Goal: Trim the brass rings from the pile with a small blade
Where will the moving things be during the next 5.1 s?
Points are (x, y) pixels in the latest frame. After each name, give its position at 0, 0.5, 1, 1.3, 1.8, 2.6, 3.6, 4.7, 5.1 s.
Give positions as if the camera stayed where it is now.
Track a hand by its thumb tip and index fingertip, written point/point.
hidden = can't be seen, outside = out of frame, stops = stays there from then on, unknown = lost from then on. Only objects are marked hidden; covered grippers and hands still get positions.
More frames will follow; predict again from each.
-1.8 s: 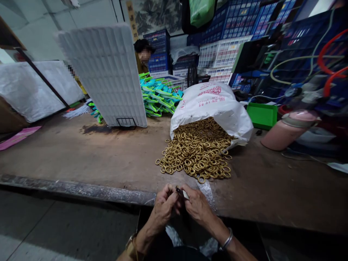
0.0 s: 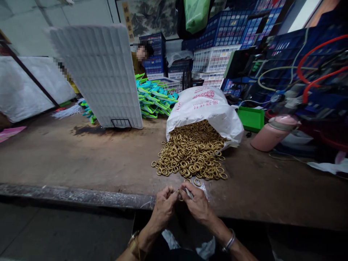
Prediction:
small blade with white-wrapped handle: (189, 193) (187, 187) (187, 191) (181, 199) (197, 185) (191, 191) (188, 190) (189, 182) (189, 184)
brass ring: (197, 183) (197, 183) (197, 183) (197, 183) (192, 187) (182, 194) (177, 197) hidden hidden
brass ring: (188, 181) (188, 181) (188, 181) (188, 181) (188, 181) (188, 181) (188, 181) (185, 186) (184, 187)
left hand: (180, 192)/(177, 197) (177, 192)/(176, 198) (176, 193)/(174, 202) (175, 193)/(173, 199) (174, 196)/(174, 204) (175, 198)/(174, 195) (175, 195)/(174, 204) (171, 196)/(172, 200) (170, 194)/(169, 198)
right hand: (181, 190)/(180, 193) (179, 187)/(181, 199) (181, 191)/(182, 197) (187, 205)/(178, 201) (203, 191)/(197, 186) (184, 191)/(186, 194) (180, 190)/(181, 200) (190, 183)/(190, 180) (188, 186)/(187, 186)

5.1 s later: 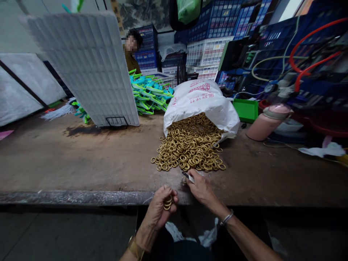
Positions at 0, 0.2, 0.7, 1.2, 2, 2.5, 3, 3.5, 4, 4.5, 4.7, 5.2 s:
small blade with white-wrapped handle: (189, 177) (189, 181) (186, 183) (186, 186) (170, 173) (166, 171) (183, 180) (183, 181) (178, 190) (177, 189) (182, 181) (173, 190)
brass ring: (184, 181) (179, 186) (177, 188) (177, 189) hidden hidden hidden hidden hidden hidden hidden hidden
brass ring: hidden hidden hidden hidden hidden hidden (173, 184) (175, 185) (173, 186) (171, 188) (171, 189) (166, 188)
handful of brass rings: (167, 203) hidden hidden hidden (163, 208) (157, 201) hidden hidden hidden hidden hidden hidden
left hand: (172, 188)/(171, 192) (176, 189)/(175, 187) (177, 190)/(177, 195) (174, 187)/(173, 194) (166, 189)/(168, 196) (158, 185)/(160, 191) (172, 182)/(174, 188) (174, 186)/(174, 193) (172, 186)/(171, 192) (170, 189)/(170, 196) (170, 190)/(169, 196) (166, 189)/(165, 195)
right hand: (189, 179)/(187, 179) (182, 184)/(183, 185) (178, 184)/(179, 190) (183, 187)/(183, 193) (176, 177)/(170, 170) (172, 174)/(166, 171) (174, 180)/(177, 189) (175, 181)/(178, 187) (183, 195)/(176, 193) (184, 194)/(177, 189) (187, 189)/(181, 186) (179, 195)/(172, 192)

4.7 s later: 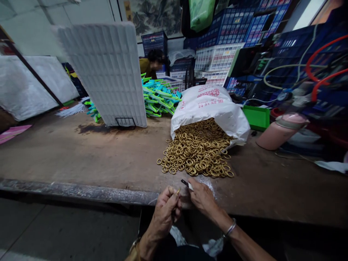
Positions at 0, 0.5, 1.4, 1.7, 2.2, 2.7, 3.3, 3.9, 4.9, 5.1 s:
small blade with white-wrapped handle: (188, 185) (179, 193) (175, 176) (171, 172) (180, 183) (187, 181) (193, 182) (184, 193) (163, 173) (170, 175)
brass ring: hidden hidden hidden hidden (173, 183) (179, 187) (182, 188) (180, 187) hidden hidden
handful of brass rings: hidden hidden (163, 208) (160, 206) hidden hidden hidden hidden (156, 201) (157, 197)
left hand: (177, 193)/(176, 199) (173, 191)/(171, 197) (166, 190)/(168, 196) (163, 191)/(165, 191) (171, 182)/(171, 184) (180, 186)/(180, 194) (180, 187)/(179, 196) (180, 188)/(177, 196) (157, 185)/(159, 190) (160, 183)/(160, 187)
right hand: (193, 194)/(187, 190) (185, 199)/(178, 195) (181, 181)/(175, 176) (175, 174)/(173, 171) (179, 184)/(176, 183) (180, 182)/(181, 191) (185, 183)/(185, 191) (190, 201)/(182, 196) (172, 176)/(168, 173) (176, 178)/(172, 175)

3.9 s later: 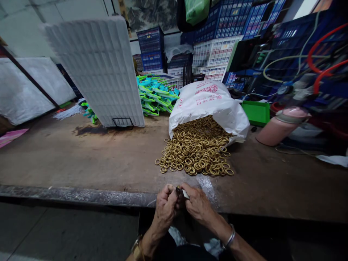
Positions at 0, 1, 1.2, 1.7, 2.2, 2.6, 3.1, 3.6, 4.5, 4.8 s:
small blade with white-wrapped handle: (183, 193) (162, 173) (169, 175) (191, 174) (191, 184) (193, 180) (191, 183) (191, 182) (186, 186) (191, 181)
brass ring: hidden hidden hidden (180, 181) (182, 182) (181, 188) (179, 188) (178, 188) (180, 191) (181, 192)
handful of brass rings: hidden (154, 203) (155, 199) (165, 199) (174, 200) (176, 203) hidden hidden hidden (175, 211)
left hand: (178, 189)/(176, 197) (155, 186)/(157, 191) (158, 184)/(159, 189) (176, 179)/(176, 179) (181, 183)/(178, 187) (180, 184)/(177, 187) (179, 186)/(178, 194) (178, 188)/(179, 195) (180, 192)/(180, 199) (179, 192)/(182, 200)
right hand: (190, 201)/(181, 197) (171, 176)/(167, 173) (175, 178)/(171, 175) (181, 177)/(187, 183) (183, 182)/(181, 182) (183, 184)/(183, 186) (179, 185)/(181, 187) (180, 182)/(181, 188) (193, 194)/(186, 191) (198, 186)/(191, 178)

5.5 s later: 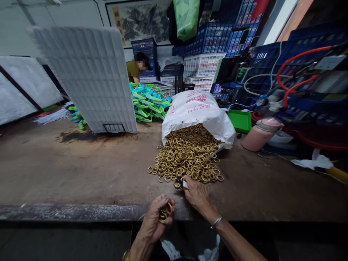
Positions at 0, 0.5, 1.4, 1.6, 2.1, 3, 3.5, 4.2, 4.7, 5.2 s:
small blade with white-wrapped handle: (183, 183) (196, 183) (187, 188) (186, 188) (186, 188) (177, 202) (178, 202) (188, 193) (191, 187) (186, 186)
brass ring: hidden (185, 178) (178, 192) (176, 198) (175, 199) (171, 198) (171, 199) (182, 220) hidden hidden
handful of brass rings: (165, 212) (165, 208) (163, 211) (162, 203) (164, 206) (160, 205) (159, 206) (165, 228) (178, 244) hidden
left hand: (168, 197)/(169, 201) (168, 195)/(169, 194) (170, 196)/(169, 195) (173, 197)/(174, 194) (177, 200)/(176, 206) (172, 198)/(171, 206) (171, 199)/(170, 206) (178, 219)/(178, 226) (185, 231)/(182, 234) (185, 229)/(184, 233)
right hand: (188, 185)/(184, 183) (188, 180)/(187, 183) (178, 190)/(179, 195) (177, 192)/(179, 193) (176, 191)/(179, 195) (182, 204)/(175, 204) (186, 208)/(175, 201) (194, 198)/(188, 195) (190, 188)/(189, 187) (190, 189)/(188, 187)

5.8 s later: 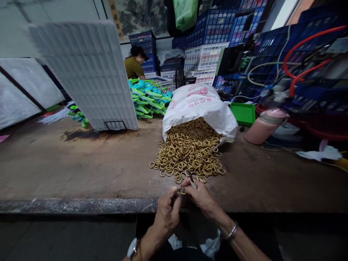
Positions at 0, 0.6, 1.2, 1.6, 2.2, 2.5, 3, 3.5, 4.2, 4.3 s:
small blade with white-wrapped handle: (192, 181) (186, 187) (180, 198) (178, 197) (184, 176) (186, 177) (182, 194) (182, 185) (178, 196) (176, 196)
brass ring: (183, 191) (177, 193) (175, 193) (172, 194) (169, 201) (164, 208) hidden hidden hidden hidden
brass ring: hidden hidden hidden hidden hidden hidden (174, 195) (173, 191) (169, 190) (169, 189)
left hand: (180, 199)/(182, 189) (178, 194)/(178, 204) (175, 194)/(174, 200) (170, 195)/(171, 204) (166, 194)/(168, 198) (164, 191)/(165, 201) (173, 191)/(172, 196) (173, 191)/(173, 199) (167, 189)/(167, 196) (167, 190)/(167, 196)
right hand: (185, 187)/(184, 187) (178, 189)/(179, 196) (185, 203)/(178, 200) (184, 203)/(178, 197) (188, 179)/(187, 175) (190, 180)/(186, 177) (177, 194)/(176, 195) (175, 188)/(177, 197) (182, 200)/(173, 196) (183, 202)/(174, 197)

